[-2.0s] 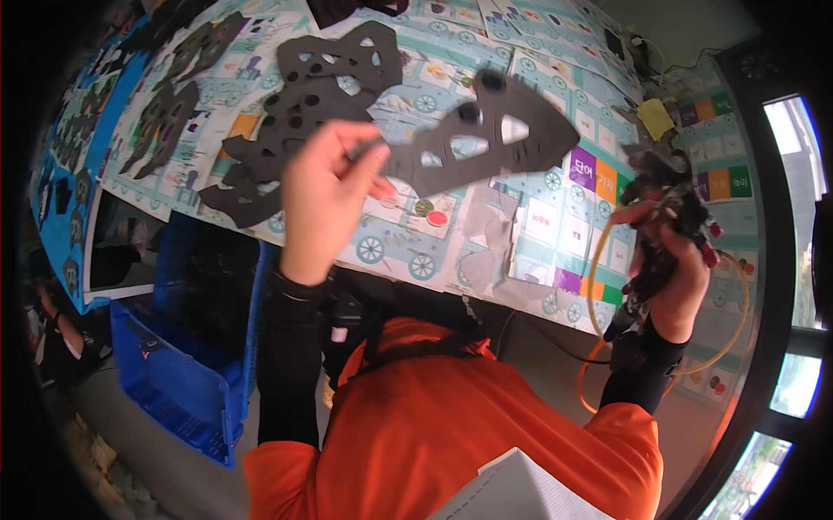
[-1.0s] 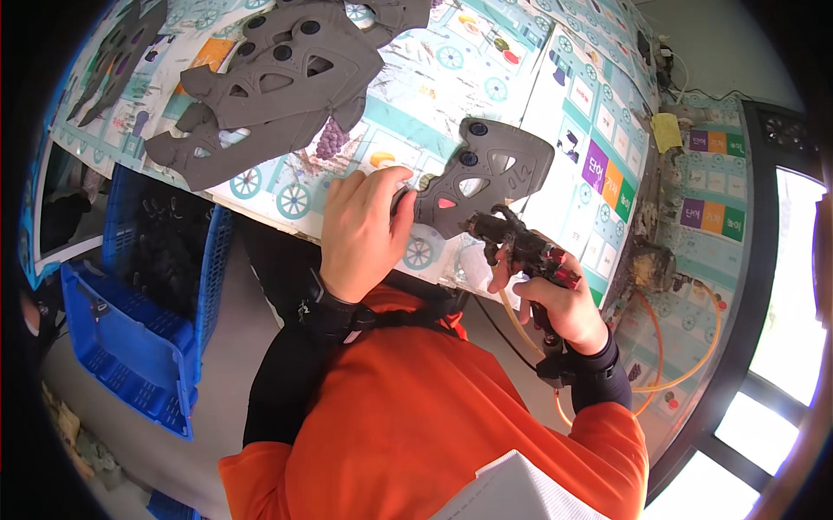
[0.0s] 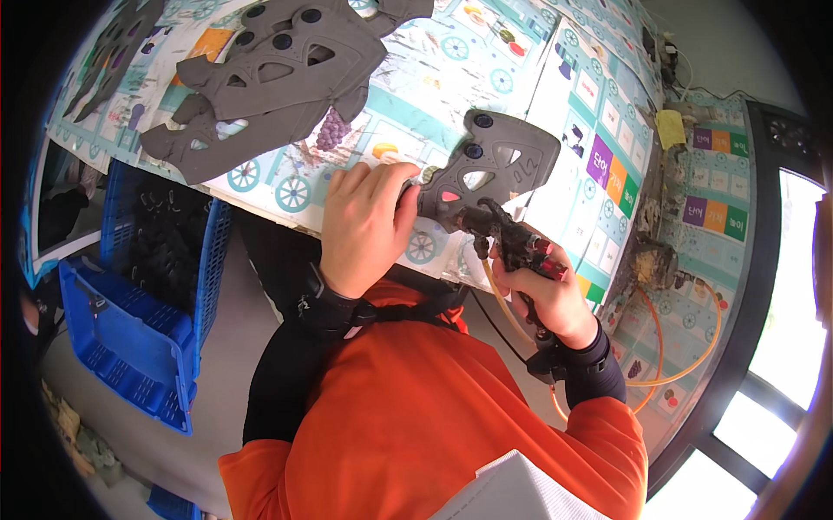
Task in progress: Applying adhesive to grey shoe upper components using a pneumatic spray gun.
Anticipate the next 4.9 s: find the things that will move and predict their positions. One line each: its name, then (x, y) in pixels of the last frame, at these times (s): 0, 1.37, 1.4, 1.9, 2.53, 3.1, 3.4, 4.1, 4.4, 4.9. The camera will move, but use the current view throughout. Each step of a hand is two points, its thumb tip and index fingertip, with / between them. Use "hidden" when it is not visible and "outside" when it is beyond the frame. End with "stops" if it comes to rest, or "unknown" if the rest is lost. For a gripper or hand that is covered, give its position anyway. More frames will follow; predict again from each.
black and red pneumatic spray gun: (515, 240) (570, 215) (572, 214) (577, 199) (558, 198) (560, 218) (548, 214) (536, 238) (530, 235) (519, 249)
right hand: (500, 274)/(493, 250) (556, 244)/(548, 224) (558, 242)/(550, 222) (560, 226)/(553, 207) (544, 231)/(537, 215) (545, 246)/(538, 248) (532, 245)/(525, 224) (519, 265)/(515, 244) (513, 264)/(509, 243) (506, 285)/(494, 257)

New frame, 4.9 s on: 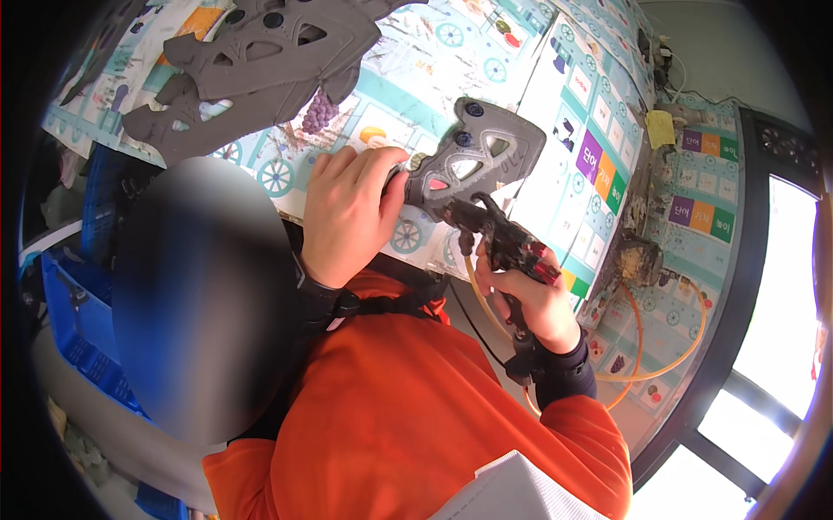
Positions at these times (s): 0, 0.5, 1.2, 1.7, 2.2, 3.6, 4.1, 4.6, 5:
black and red pneumatic spray gun: (508, 240) (584, 185) (572, 184) (573, 187) (573, 185) (521, 233) (511, 236) (503, 232) (525, 228)
grey shoe upper piece with cutouts: (480, 157) (509, 170) hidden outside hidden hidden hidden hidden hidden
grey shoe upper piece with cutouts: (286, 43) (286, 43) (286, 43) (286, 43) (285, 42) (482, 153) stops
left hand: (398, 176)/(401, 157) (398, 180)/(382, 170) unknown
right hand: (494, 278)/(482, 249) (570, 207)/(591, 185) (555, 201)/(582, 181) (557, 205)/(583, 185) (556, 202)/(582, 183) (512, 272)/(494, 236) (489, 258)/(485, 243) (484, 256)/(482, 250) (502, 250)/(500, 244)

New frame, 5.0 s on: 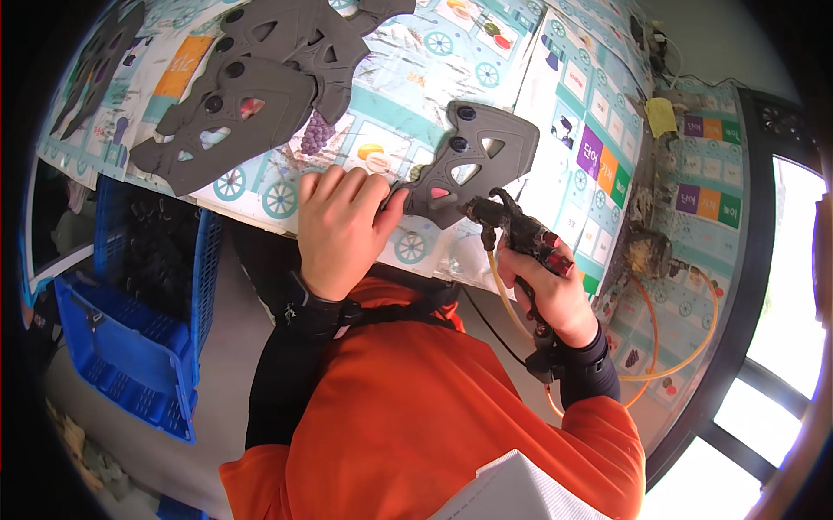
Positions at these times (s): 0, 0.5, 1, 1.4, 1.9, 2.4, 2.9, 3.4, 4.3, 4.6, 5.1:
black and red pneumatic spray gun: (526, 231) (549, 216) (566, 195) (565, 182) (549, 179) (552, 206) (537, 202) (527, 220) (507, 241) (564, 225) (571, 180)
left hand: (400, 193)/(380, 201) (400, 192)/(378, 205) (398, 195)/(377, 202) (399, 195)/(378, 202) (397, 195)/(378, 201) (399, 192)/(377, 203) (399, 192)/(378, 203) (398, 195)/(379, 200) (398, 193)/(380, 200) (402, 195)/(383, 198) (408, 207)/(402, 191)
right hand: (504, 255)/(502, 250) (531, 234)/(528, 238) (551, 212)/(545, 219) (551, 198)/(544, 208) (532, 200)/(530, 207) (536, 227)/(528, 229) (521, 225)/(515, 225) (508, 240)/(513, 243) (488, 268)/(484, 256) (549, 247)/(545, 225) (544, 193)/(580, 182)

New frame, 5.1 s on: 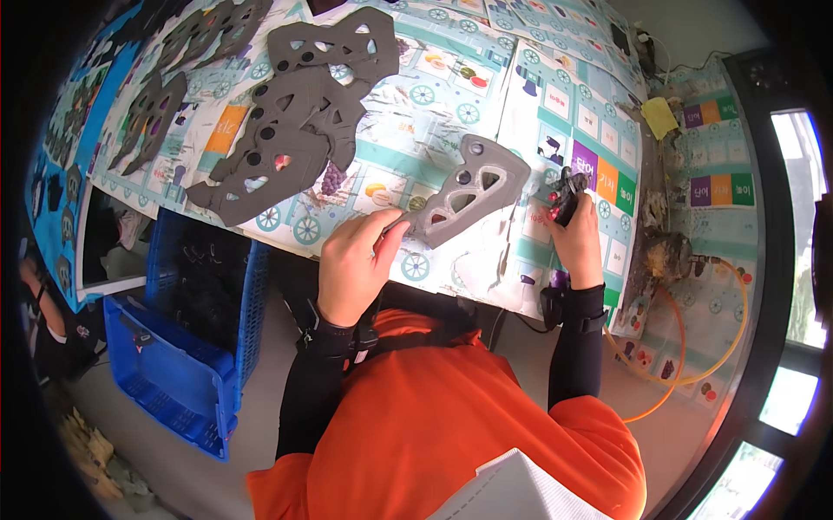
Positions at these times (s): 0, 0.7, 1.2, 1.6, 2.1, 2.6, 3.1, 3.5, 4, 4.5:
black and red pneumatic spray gun: (568, 195) (567, 193) (568, 196) (567, 195) (569, 195) (568, 195) (588, 195) (677, 222) (522, 233) (499, 221)
grey shoe upper piece with cutouts: (475, 190) (269, 73) (188, 132) (189, 128) (188, 121) (188, 128) stops
grey shoe upper piece with cutouts: (269, 173) (269, 173) (269, 173) (269, 173) (269, 173) (269, 173) (288, 166) (476, 166) (476, 188) (477, 187)
left hand: (402, 228)/(395, 215) (191, 188)/(189, 178) (157, 182)/(158, 181) (154, 176)/(154, 175) (159, 168)/(139, 172) (154, 172)/(137, 176) (220, 203)/(214, 190) (368, 185)/(364, 172) (402, 214)/(397, 209) (403, 217)/(395, 214)
right hand: (544, 212)/(577, 195) (547, 205)/(576, 190) (548, 205)/(575, 191) (549, 206)/(576, 190) (547, 207)/(578, 190) (546, 207)/(576, 189) (580, 214)/(584, 198) (662, 260)/(653, 206) (524, 271)/(497, 238) (497, 259)/(482, 236)

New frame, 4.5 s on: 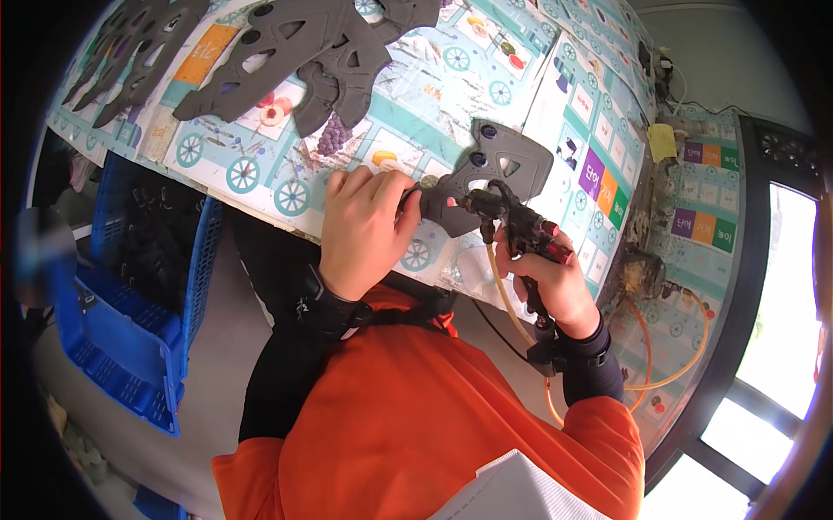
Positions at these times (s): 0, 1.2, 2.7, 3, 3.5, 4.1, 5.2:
black and red pneumatic spray gun: (523, 225) (528, 248) (570, 203) (566, 211) (559, 226) (541, 222) (576, 214)
right hand: (513, 265)/(500, 235) (517, 285)/(505, 261) (558, 230)/(551, 213) unknown

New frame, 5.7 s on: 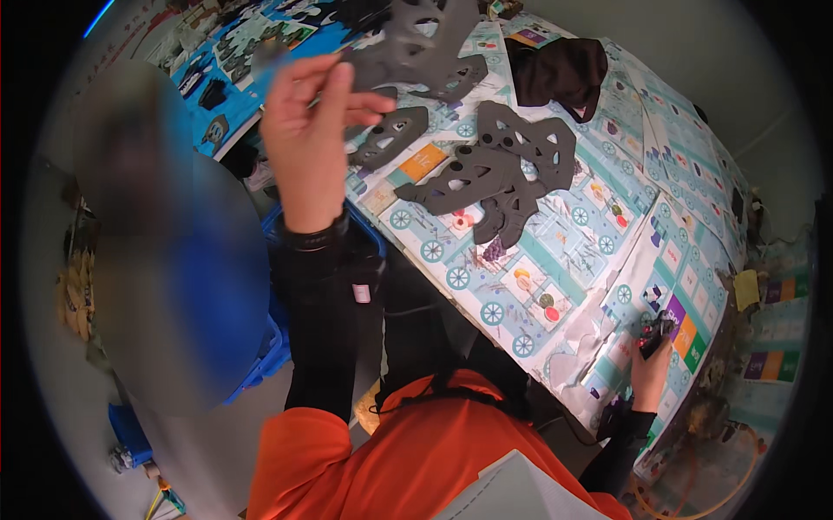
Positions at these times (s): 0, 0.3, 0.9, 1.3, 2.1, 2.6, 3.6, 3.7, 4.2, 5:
black and red pneumatic spray gun: (655, 335) (658, 335) (652, 340) hidden hidden (639, 355) stops
grey shoe upper piece with cutouts: (419, 39) (340, 56) (262, 87) (225, 103) (222, 115) stops
left hand: (347, 73)/(343, 63) (256, 111)/(252, 103) (235, 158)/(234, 158) (233, 117)/(230, 118) (190, 187)/(164, 197) (182, 270)/(164, 270) (422, 357)/(431, 340) (419, 355)/(428, 338) (405, 356)/(408, 342) (171, 265)/(219, 293)
right hand: (639, 342)/(663, 332) (639, 342)/(666, 332) (638, 339)/(677, 314) (641, 336)/(684, 314) (571, 292)/(597, 253) (435, 342)/(453, 268) (449, 413)/(337, 389) (417, 396)/(339, 371) (385, 361)/(361, 341) (410, 350)/(392, 337)

